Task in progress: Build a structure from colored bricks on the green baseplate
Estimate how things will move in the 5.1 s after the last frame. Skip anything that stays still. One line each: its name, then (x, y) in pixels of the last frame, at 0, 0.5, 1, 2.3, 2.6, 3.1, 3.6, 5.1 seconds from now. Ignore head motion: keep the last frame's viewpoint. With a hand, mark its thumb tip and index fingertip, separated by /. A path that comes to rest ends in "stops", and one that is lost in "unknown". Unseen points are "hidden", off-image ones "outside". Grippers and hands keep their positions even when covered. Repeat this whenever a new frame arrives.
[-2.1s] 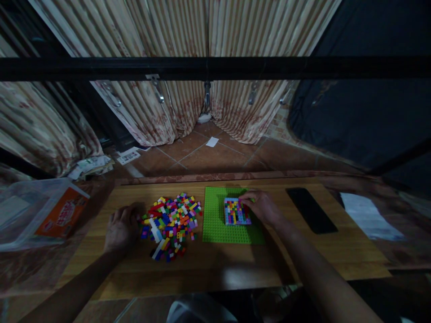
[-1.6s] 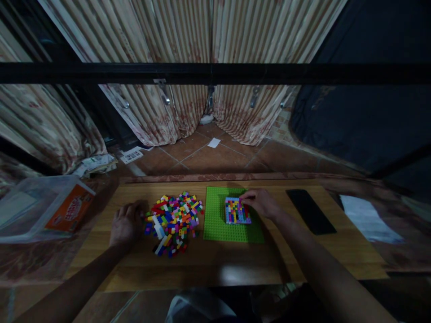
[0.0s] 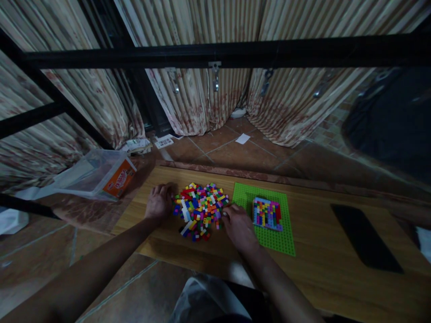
small multicolored brick strip: hidden hidden hidden (226, 212) (232, 228) (241, 236) (238, 236) (222, 208)
right hand: (225, 215)/(221, 216) (232, 215)/(223, 215) (225, 214)/(219, 216) (228, 216)/(223, 203) (232, 232)/(229, 227) (242, 239)/(238, 233) (230, 237)/(226, 230) (224, 203)/(221, 199)

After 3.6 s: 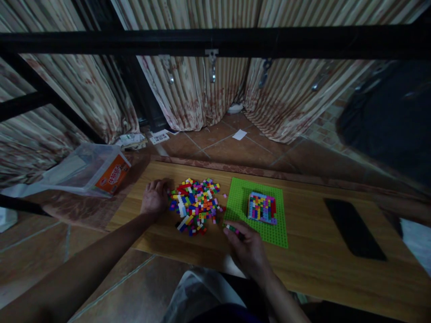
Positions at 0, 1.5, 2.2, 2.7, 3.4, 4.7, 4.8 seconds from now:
small multicolored brick strip: (234, 230) (218, 203) hidden hidden hidden hidden hidden
yellow brick: hidden hidden hidden (230, 206) (276, 198) stops
right hand: (227, 231)/(222, 224) (221, 198)/(217, 195) (229, 206)/(223, 199) (230, 210)/(225, 207) (277, 198)/(274, 195) (271, 201)/(269, 198) (271, 201)/(270, 198)

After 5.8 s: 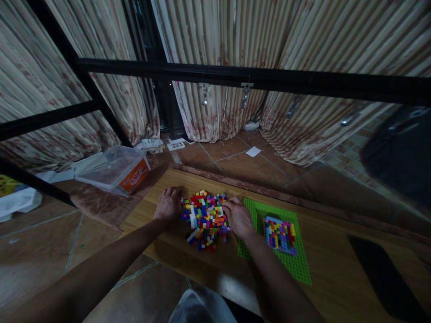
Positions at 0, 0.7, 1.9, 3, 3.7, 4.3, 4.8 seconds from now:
pale pink brick: hidden hidden (226, 216) (290, 225) (288, 225) (291, 226) (293, 229)
right hand: (224, 206)/(220, 209) (222, 215)/(219, 213) (226, 218)/(222, 220) (294, 229)/(290, 226) (292, 229)/(288, 226) (290, 233)/(286, 226) (298, 242)/(296, 231)

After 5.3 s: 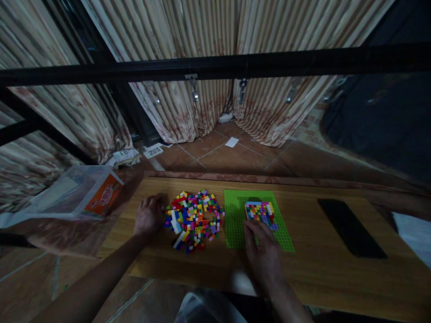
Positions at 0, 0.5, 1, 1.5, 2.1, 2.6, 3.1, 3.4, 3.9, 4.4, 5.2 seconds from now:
orange brick: (205, 222) (205, 222) (205, 222) (202, 218) (249, 213) (268, 211) (264, 206) stops
right hand: (248, 230)/(242, 223) (216, 222)/(209, 217) (213, 223)/(209, 227) (205, 219)/(203, 218) (251, 218)/(245, 212) (270, 212)/(267, 207) (265, 205)/(262, 204) (266, 202)/(263, 203) (264, 207)/(263, 204) (264, 206)/(268, 209) (266, 208)/(267, 206)

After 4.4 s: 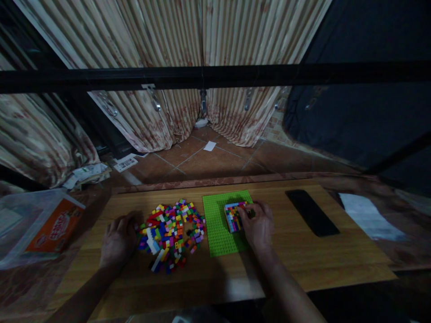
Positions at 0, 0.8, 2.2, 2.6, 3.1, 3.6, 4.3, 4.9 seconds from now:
long white brick: hidden hidden (158, 261) (158, 261) (158, 261) (158, 264) (172, 252) (189, 237)
long yellow brick: hidden hidden (166, 255) (166, 255) (166, 255) hidden hidden (191, 242)
left hand: (133, 224)/(135, 216) (133, 224)/(136, 216) (132, 224)/(135, 217) (132, 225)/(135, 215) (133, 226)/(137, 216) (133, 227)/(135, 217) (132, 226)/(135, 217) (152, 233)/(157, 224)
right hand: (241, 207)/(245, 210) (242, 209)/(244, 207) (247, 203)/(247, 203) (253, 214)/(249, 212) (206, 234)/(199, 233) (157, 274)/(152, 266) (174, 254)/(170, 255) (197, 239)/(191, 229)

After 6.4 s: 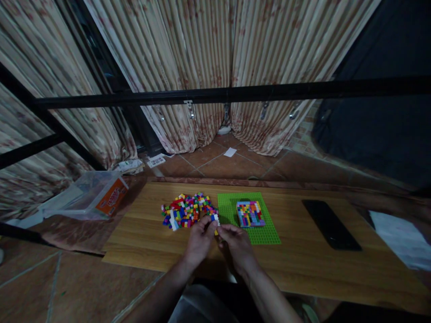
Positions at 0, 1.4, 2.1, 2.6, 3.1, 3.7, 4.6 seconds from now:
long white brick: (215, 220) (249, 203) (246, 203) stops
long yellow brick: (216, 231) (204, 228) (207, 229) (214, 226) (224, 228) (254, 233) (264, 213)
left hand: (219, 222)/(217, 228) (203, 221)/(202, 214) (211, 219)/(211, 222) (217, 217)/(217, 222) (223, 223)/(222, 223) (230, 231)/(230, 229) (200, 226)/(203, 218)
right hand: (218, 227)/(217, 229) (254, 202)/(251, 204) (248, 200)/(250, 200) (247, 201)/(248, 202) (254, 214)/(250, 212) (259, 237)/(255, 233) (267, 216)/(267, 217)

